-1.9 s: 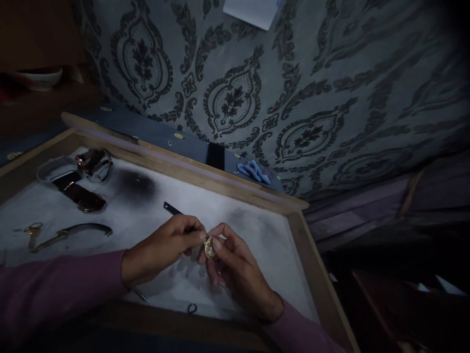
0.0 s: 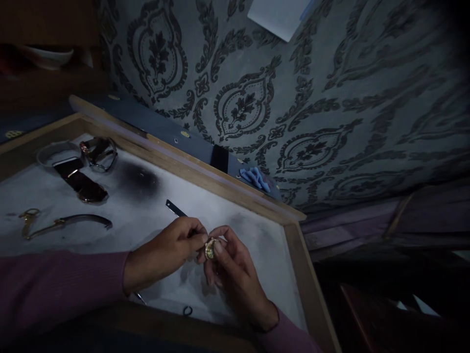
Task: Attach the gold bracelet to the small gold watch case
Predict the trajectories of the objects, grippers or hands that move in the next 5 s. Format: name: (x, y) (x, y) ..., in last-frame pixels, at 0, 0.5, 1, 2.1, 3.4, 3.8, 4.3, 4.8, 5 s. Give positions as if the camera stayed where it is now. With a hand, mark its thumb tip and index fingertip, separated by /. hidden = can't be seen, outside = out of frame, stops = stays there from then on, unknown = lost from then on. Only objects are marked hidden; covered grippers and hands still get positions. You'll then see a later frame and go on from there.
small gold watch case: (211, 249) (213, 249) (215, 248) (213, 248) (210, 249) (213, 252) (215, 255) stops
left hand: (212, 237)/(208, 247) (217, 236)/(209, 248) (216, 229)/(206, 242) (215, 236)/(209, 247) (213, 238)/(207, 249) (214, 245)/(209, 254) (221, 246)/(208, 254) stops
right hand: (214, 240)/(210, 240) (217, 241)/(212, 241) (218, 244)/(207, 231) (216, 236)/(213, 240) (213, 244)/(211, 250) (214, 246)/(213, 254) (215, 248)/(214, 246) (219, 248)/(216, 246) (220, 248)/(218, 249)

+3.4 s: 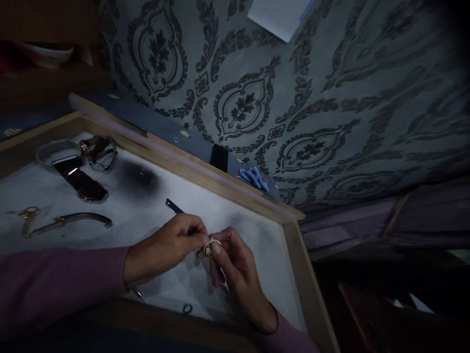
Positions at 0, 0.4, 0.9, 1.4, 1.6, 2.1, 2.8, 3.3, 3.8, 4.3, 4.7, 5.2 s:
small gold watch case: (210, 247) (213, 250) (215, 253) (218, 255) (218, 253) (217, 248) (217, 250) (217, 252) (219, 250) (221, 249) stops
left hand: (213, 236)/(206, 247) (214, 243)/(209, 251) (221, 244)/(208, 252) (227, 246)/(212, 253) (224, 244)/(212, 254) (223, 241)/(213, 253) (220, 242)/(213, 254) (223, 242)/(214, 255) (224, 242)/(216, 255) (227, 241)/(216, 256) (225, 239)/(218, 252) (213, 227)/(209, 238)
right hand: (212, 242)/(211, 248) (214, 244)/(213, 252) (215, 246)/(214, 244) (219, 246)/(216, 244) (220, 246)/(218, 247) (216, 242)/(214, 248) (215, 241)/(213, 249) (216, 243)/(214, 249) (216, 241)/(217, 249) (218, 240)/(219, 247) stops

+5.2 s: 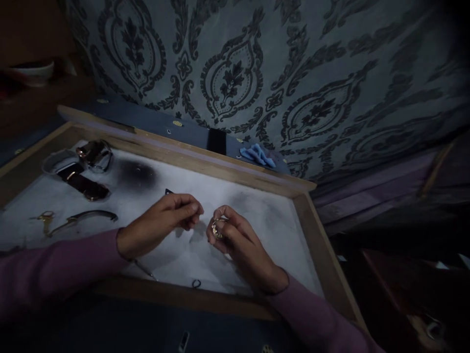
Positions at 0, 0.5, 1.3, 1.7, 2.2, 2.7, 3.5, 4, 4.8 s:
small gold watch case: (217, 228) (229, 229) (233, 227) (233, 225) (214, 227) (214, 225) (213, 222) (211, 226) (211, 214)
left hand: (204, 207)/(202, 218) (166, 210)/(167, 218) (191, 224)/(187, 229) (186, 225)/(188, 230) (192, 217)/(189, 227) (180, 215)/(176, 225) (204, 220)/(194, 231) (198, 222)/(190, 233) (222, 219)/(218, 217)
right hand: (214, 220)/(216, 223) (225, 218)/(227, 222) (231, 215)/(232, 217) (230, 216)/(231, 218) (204, 228)/(200, 234) (195, 225)/(193, 235) (197, 221)/(199, 228) (194, 229)/(197, 235) (223, 208)/(223, 209)

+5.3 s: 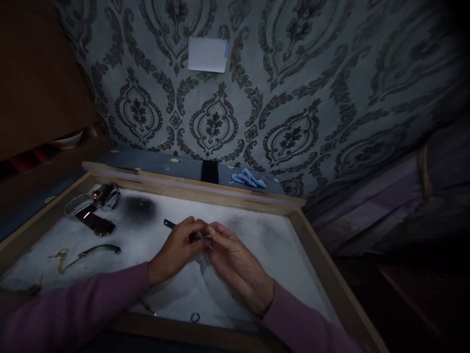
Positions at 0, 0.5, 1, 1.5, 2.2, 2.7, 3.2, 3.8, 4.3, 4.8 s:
left hand: (211, 237)/(212, 239) (206, 225)/(212, 229) (207, 226)/(207, 235) (211, 232)/(208, 238) (211, 232)/(207, 232) (212, 234)/(209, 235) (213, 233)/(209, 234) (213, 234)/(209, 234) (212, 238)/(208, 238) (212, 241)/(207, 242)
right hand: (208, 228)/(212, 230) (209, 229)/(211, 235) (215, 224)/(215, 232) (212, 228)/(211, 237) (211, 229)/(212, 239) (211, 230)/(213, 240) (210, 229)/(213, 241) (211, 229)/(213, 240) (209, 233)/(212, 241) (206, 236)/(209, 244)

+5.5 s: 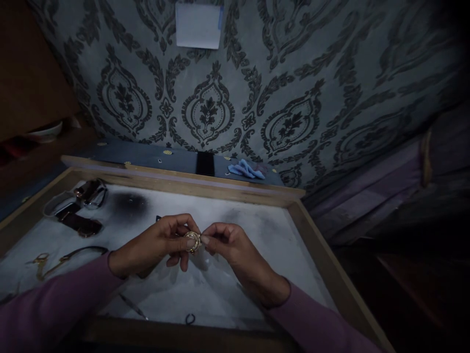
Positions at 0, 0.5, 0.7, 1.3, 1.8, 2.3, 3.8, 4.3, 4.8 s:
small gold watch case: (192, 241) (191, 237) (185, 231) (183, 236) (181, 238) (186, 240) (189, 242) stops
left hand: (205, 241)/(198, 242) (200, 235)/(196, 234) (199, 233)/(197, 233) (200, 239)/(196, 245) (202, 243)/(194, 249) (197, 239)/(197, 236) (200, 236)/(192, 241) (199, 235)/(191, 240) (200, 231)/(192, 240)
right hand: (195, 238)/(201, 243) (196, 237)/(201, 246) (197, 235)/(201, 246) (191, 243)/(198, 249) (190, 250)/(195, 253) (193, 243)/(198, 248) (192, 243)/(197, 246) (191, 240)/(196, 246) (192, 238)/(198, 245)

